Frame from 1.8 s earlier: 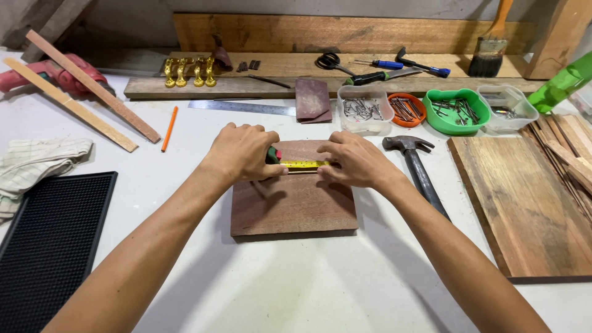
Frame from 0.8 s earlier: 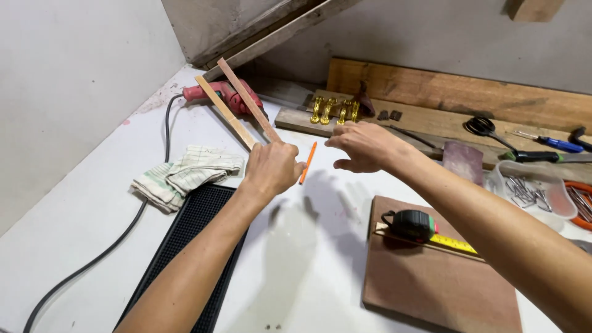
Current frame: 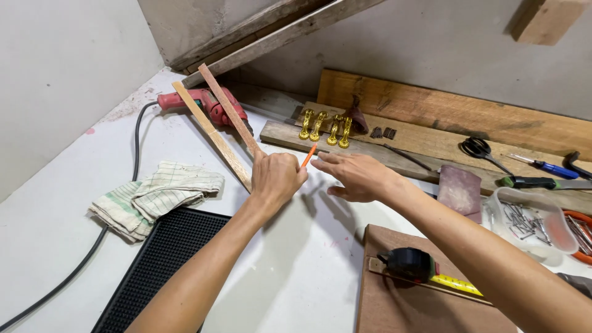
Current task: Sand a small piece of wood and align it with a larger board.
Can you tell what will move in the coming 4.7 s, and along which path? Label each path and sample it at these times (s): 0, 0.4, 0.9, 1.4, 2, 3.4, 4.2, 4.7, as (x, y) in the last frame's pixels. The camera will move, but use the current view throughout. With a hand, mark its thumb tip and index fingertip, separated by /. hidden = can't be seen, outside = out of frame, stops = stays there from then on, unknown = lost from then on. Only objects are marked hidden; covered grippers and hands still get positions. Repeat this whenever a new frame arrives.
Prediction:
black and green tape measure: (410, 265) (410, 265) (410, 265) (410, 265) (434, 275) (433, 274) (428, 272) (431, 276)
orange pencil: (305, 162) (344, 186) (518, 286) outside (553, 305) outside (541, 292) (511, 285)
left hand: (303, 169)/(294, 177) (349, 189)/(334, 193) (504, 305)/(477, 295) outside (453, 314)/(464, 288) (435, 284)/(443, 284) (437, 275)/(439, 282) (437, 278)/(432, 284)
right hand: (328, 194)/(313, 160) (376, 213)/(360, 171) (523, 329)/(515, 293) outside (523, 315)/(517, 303) (569, 294)/(566, 290) (508, 295)/(506, 292) (477, 289)/(479, 294)

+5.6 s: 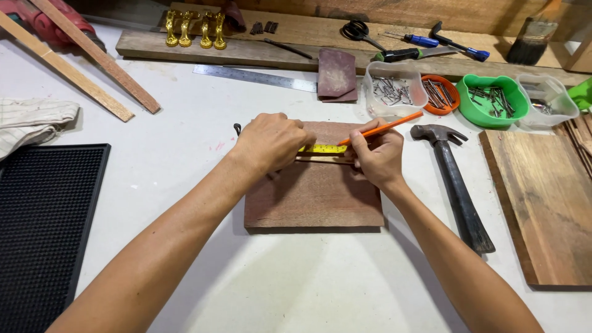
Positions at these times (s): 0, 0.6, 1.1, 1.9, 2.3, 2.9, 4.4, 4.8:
orange pencil: (380, 129) (387, 154) (392, 150) (373, 133) (358, 130) (355, 140) (350, 175) (377, 170)
left hand: (296, 141)/(303, 144) (292, 151)/(309, 153) (288, 149)/(304, 154) (289, 148)/(304, 155) (292, 147)/(302, 154) (297, 148)/(301, 154) (318, 158)/(303, 155) (305, 162)/(307, 140)
right hand: (353, 133)/(357, 138) (363, 167)/(364, 149) (382, 139)/(366, 132) (344, 145)/(339, 138) (331, 146)/(329, 146) (329, 151)/(329, 151) (334, 166)/(335, 154) (352, 157)/(357, 156)

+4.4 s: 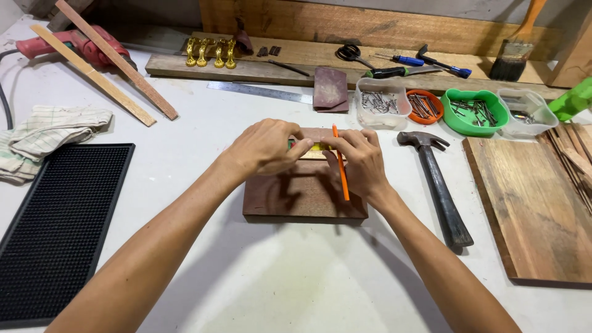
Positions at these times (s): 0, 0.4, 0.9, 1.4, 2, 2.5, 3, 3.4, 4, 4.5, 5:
black and green tape measure: (292, 144) (295, 147) (297, 146) (293, 169) (215, 162) (180, 174) (159, 176) stops
orange pencil: (340, 164) (364, 159) (334, 163) (315, 184) (315, 174) stops
steel ruler: (266, 93) (266, 93) (266, 93) (266, 93) (266, 93) (266, 93) (266, 93) (266, 93) (271, 82) (270, 92) (265, 88)
left hand: (310, 143)/(298, 144) (299, 148)/(303, 131) (300, 152)/(303, 129) (296, 190)/(299, 155) (217, 180)/(206, 153) (186, 188)/(171, 170) (252, 171)/(248, 148) (272, 133)/(270, 119) (288, 85)/(290, 86) (286, 93)/(287, 87) (284, 88)/(285, 81)
right hand: (325, 153)/(325, 142) (340, 145)/(345, 144) (321, 155)/(314, 143) (319, 171)/(314, 159) (237, 168)/(221, 144) (205, 185)/(187, 160) (292, 156)/(286, 132) (317, 125)/(317, 104) (308, 95)/(308, 85) stops

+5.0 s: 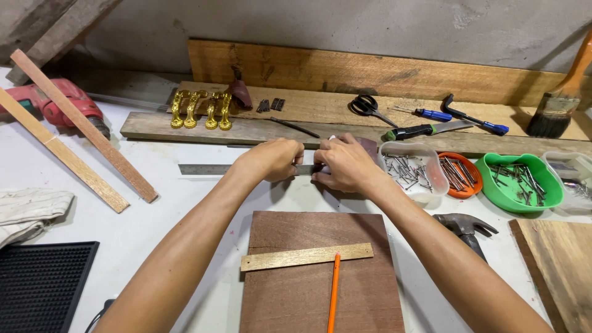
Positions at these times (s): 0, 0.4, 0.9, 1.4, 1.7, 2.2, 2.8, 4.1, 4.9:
orange pencil: (334, 294) (334, 294) (334, 294) (334, 294) (334, 294) (329, 307) (375, 276) (349, 296) (359, 235)
steel ruler: (268, 169) (236, 172) (289, 173) (295, 193) (267, 224) (282, 272) (288, 282) (301, 315) (305, 317)
short pale wood strip: (307, 256) (307, 256) (307, 256) (307, 256) (307, 256) (307, 256) (310, 262) (292, 271) (295, 273)
left hand: (292, 173)/(293, 164) (253, 172)/(255, 162) (312, 187)/(296, 192) (308, 199)/(310, 207) (270, 219)/(264, 201) (283, 254)/(280, 230) (295, 259)/(289, 233) (309, 275)/(295, 250) (311, 276)/(299, 248)
right hand: (318, 180)/(322, 167) (317, 182)/(316, 141) (385, 197)/(388, 198) (355, 252)/(346, 245) (300, 287)/(301, 285) (343, 294)/(328, 290) (354, 273)/(353, 255) (338, 281)/(340, 269) (330, 253)/(329, 250)

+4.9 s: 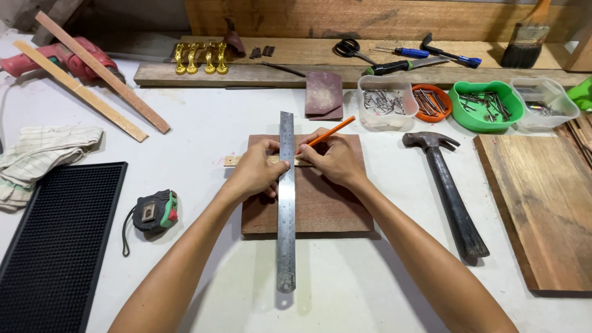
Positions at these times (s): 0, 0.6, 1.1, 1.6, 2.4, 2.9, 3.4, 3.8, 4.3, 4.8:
orange pencil: (326, 135) (326, 135) (326, 137) (327, 138) (319, 127) (333, 151) stops
steel ruler: (287, 199) (288, 194) (290, 193) (291, 194) (287, 196) (287, 197) (269, 194) (217, 209) stops
short pale wood strip: (275, 160) (270, 157) (271, 158) (271, 160) (268, 165) (275, 171) (275, 171) (275, 171) (275, 171) (264, 174)
left hand: (288, 164)/(280, 150) (289, 161)/(277, 143) (291, 159)/(279, 141) (291, 162)/(279, 143) (287, 165)/(275, 145) (287, 167)/(277, 146) (269, 163)/(264, 142) (211, 183)/(209, 161) (214, 189)/(206, 184) (263, 181)/(257, 168)
right hand: (302, 148)/(302, 149) (303, 149)/(303, 148) (302, 153)/(303, 154) (304, 156)/(304, 156) (311, 147)/(320, 158) (340, 149)/(351, 162) (299, 163)/(297, 151) (223, 212)/(220, 179) (224, 212)/(220, 183) (275, 185)/(274, 165)

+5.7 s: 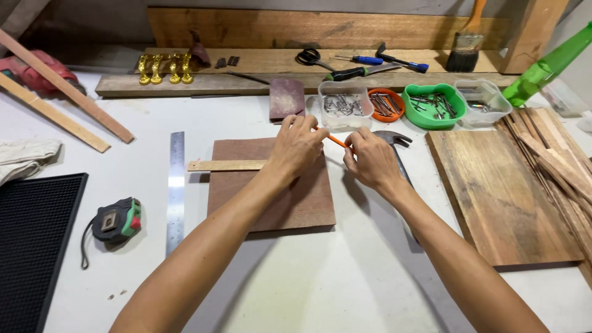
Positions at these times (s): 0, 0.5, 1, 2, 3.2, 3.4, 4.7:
orange pencil: (337, 142) (357, 150) (360, 155) (360, 155) (360, 155) (360, 155) hidden
short pale wood strip: (240, 166) (240, 166) (259, 164) (286, 178) (356, 201) (355, 205) (353, 210)
reddish-brown square board: (268, 185) (268, 185) (268, 185) (268, 185) (268, 185) (268, 185) (270, 165)
left hand: (320, 143)/(323, 135) (346, 151)/(343, 150) (273, 172)/(270, 157) (291, 170)/(298, 164) (355, 184)/(346, 168) (351, 185)/(347, 174) (249, 155)/(215, 132)
right hand: (347, 150)/(351, 147) (358, 161)/(360, 151) (299, 169)/(301, 155) (324, 142)/(323, 137) (359, 191)/(360, 142) (358, 193)/(356, 150) (306, 158)/(316, 146)

